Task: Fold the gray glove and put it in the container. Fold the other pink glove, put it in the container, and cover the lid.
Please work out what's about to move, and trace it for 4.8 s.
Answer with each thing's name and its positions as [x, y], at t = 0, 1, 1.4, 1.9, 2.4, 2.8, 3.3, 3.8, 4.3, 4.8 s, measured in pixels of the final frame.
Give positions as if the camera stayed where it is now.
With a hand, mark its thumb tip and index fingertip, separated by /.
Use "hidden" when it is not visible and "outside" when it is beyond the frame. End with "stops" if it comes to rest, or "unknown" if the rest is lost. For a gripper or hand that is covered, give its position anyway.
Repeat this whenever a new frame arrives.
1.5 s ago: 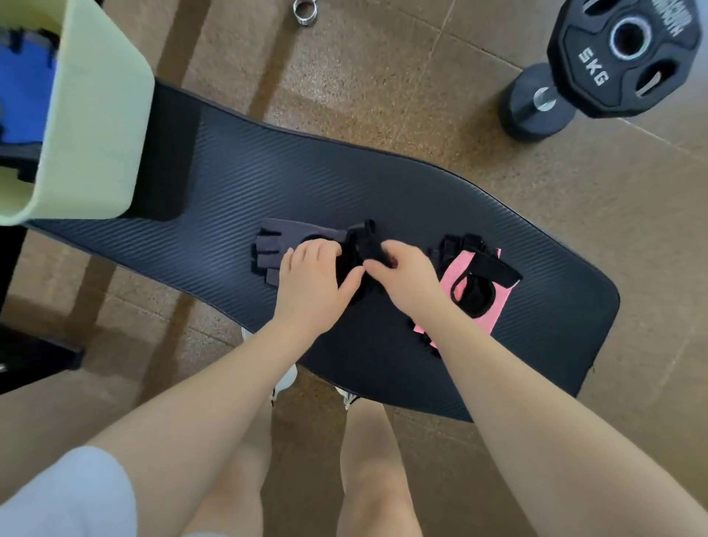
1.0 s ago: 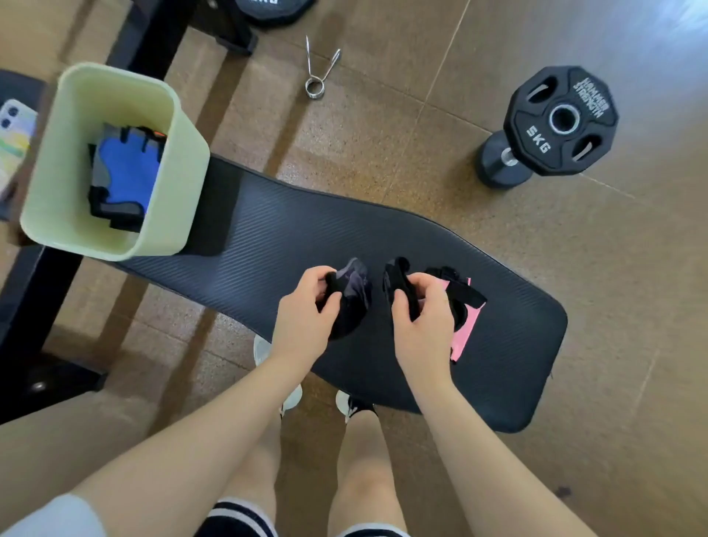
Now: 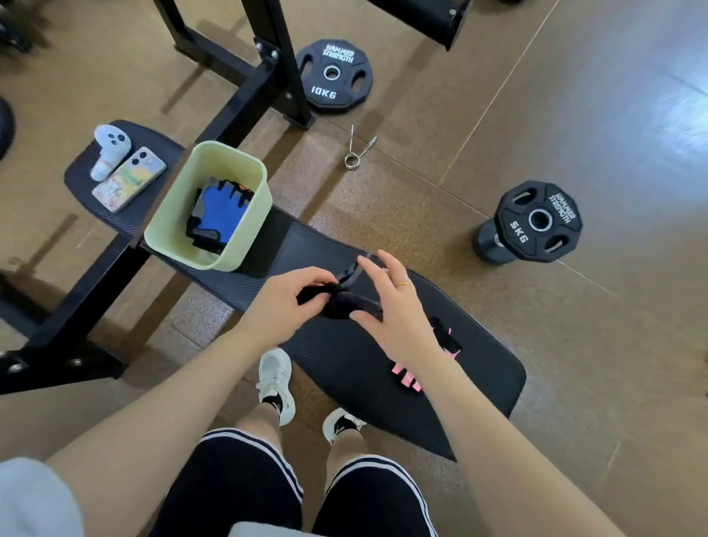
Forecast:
gray fingerless glove: [345, 295] [214, 204] [223, 218] [216, 208] stops
pink fingerless glove: [420, 368] [420, 368] [420, 368] [420, 368] [420, 368] [418, 356] [465, 391] [477, 388] [468, 359] [483, 363]
pink fingerless glove: [424, 323] [424, 323] [424, 323] [424, 323] [424, 323] [424, 323] [435, 352] [432, 333] [439, 333] [461, 319]
left hand: [326, 291]/[339, 280] [182, 224]/[178, 216] [201, 238]/[193, 227] [260, 250]/[271, 246] [390, 343]/[394, 336] [407, 337]/[404, 324] [423, 371]/[418, 377] [433, 332]/[443, 328] [450, 329]/[475, 319] [479, 305]/[519, 310]
right hand: [354, 309]/[359, 262] [219, 170]/[222, 163] [227, 189]/[236, 171] [322, 233]/[323, 230] [462, 362]/[465, 355] [441, 347]/[448, 342] [484, 395]/[491, 386] [490, 376]/[486, 376] [482, 336]/[488, 340] [492, 317]/[506, 322]

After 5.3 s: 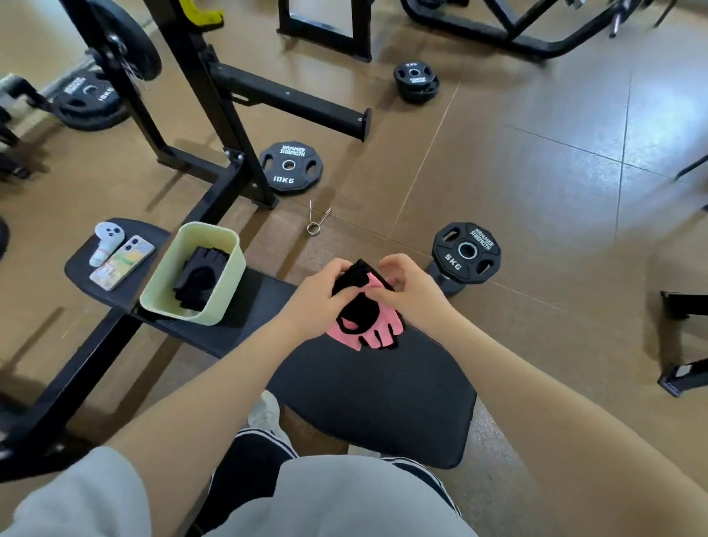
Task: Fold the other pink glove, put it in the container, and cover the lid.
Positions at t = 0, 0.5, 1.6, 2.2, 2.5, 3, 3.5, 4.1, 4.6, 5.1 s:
pink fingerless glove: [366, 313] [220, 278] [185, 271] [185, 271] [185, 271] [185, 271] [185, 271] [185, 271] hidden hidden
pink fingerless glove: [354, 293] [231, 254] hidden hidden hidden hidden hidden hidden hidden hidden
brown lid: [155, 271] [155, 271] [154, 260] [166, 258] [154, 260] [153, 267] [170, 281] [173, 268] [214, 275] [218, 274]
left hand: [357, 283]/[360, 268] [186, 266]/[193, 263] [147, 264]/[149, 262] [145, 256]/[144, 257] [152, 258]/[155, 253] [142, 269]/[146, 264] [136, 310]/[136, 313] [140, 297]/[133, 298] [153, 291]/[150, 286] [167, 256]/[167, 261]
right hand: [367, 288]/[375, 272] [245, 263]/[246, 257] [186, 244]/[192, 248] [181, 240]/[180, 245] [175, 232]/[173, 234] [182, 250]/[178, 252] [178, 262]/[170, 264] [192, 240]/[213, 237] [235, 247]/[248, 232] [237, 233]/[242, 229]

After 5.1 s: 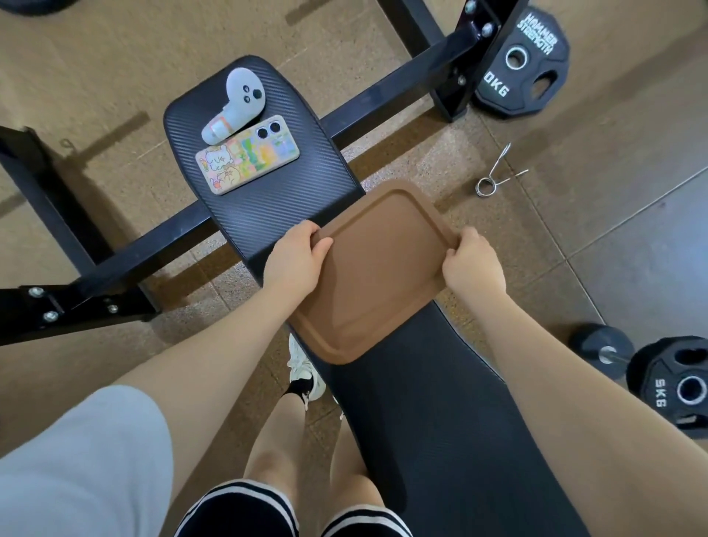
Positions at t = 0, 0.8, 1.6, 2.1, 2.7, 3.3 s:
brown lid: [374, 270] [366, 255] [366, 252] [376, 250] [307, 229] [264, 206]
left hand: [328, 232]/[320, 228] [314, 203]/[302, 186] [316, 301]/[293, 293] [336, 322]/[320, 305] [255, 290]/[245, 288] [214, 240]/[180, 197]
right hand: [450, 248]/[456, 234] [424, 170]/[418, 180] [431, 266]/[442, 271] [391, 300]/[398, 301] [402, 237]/[408, 226] [366, 217]/[396, 200]

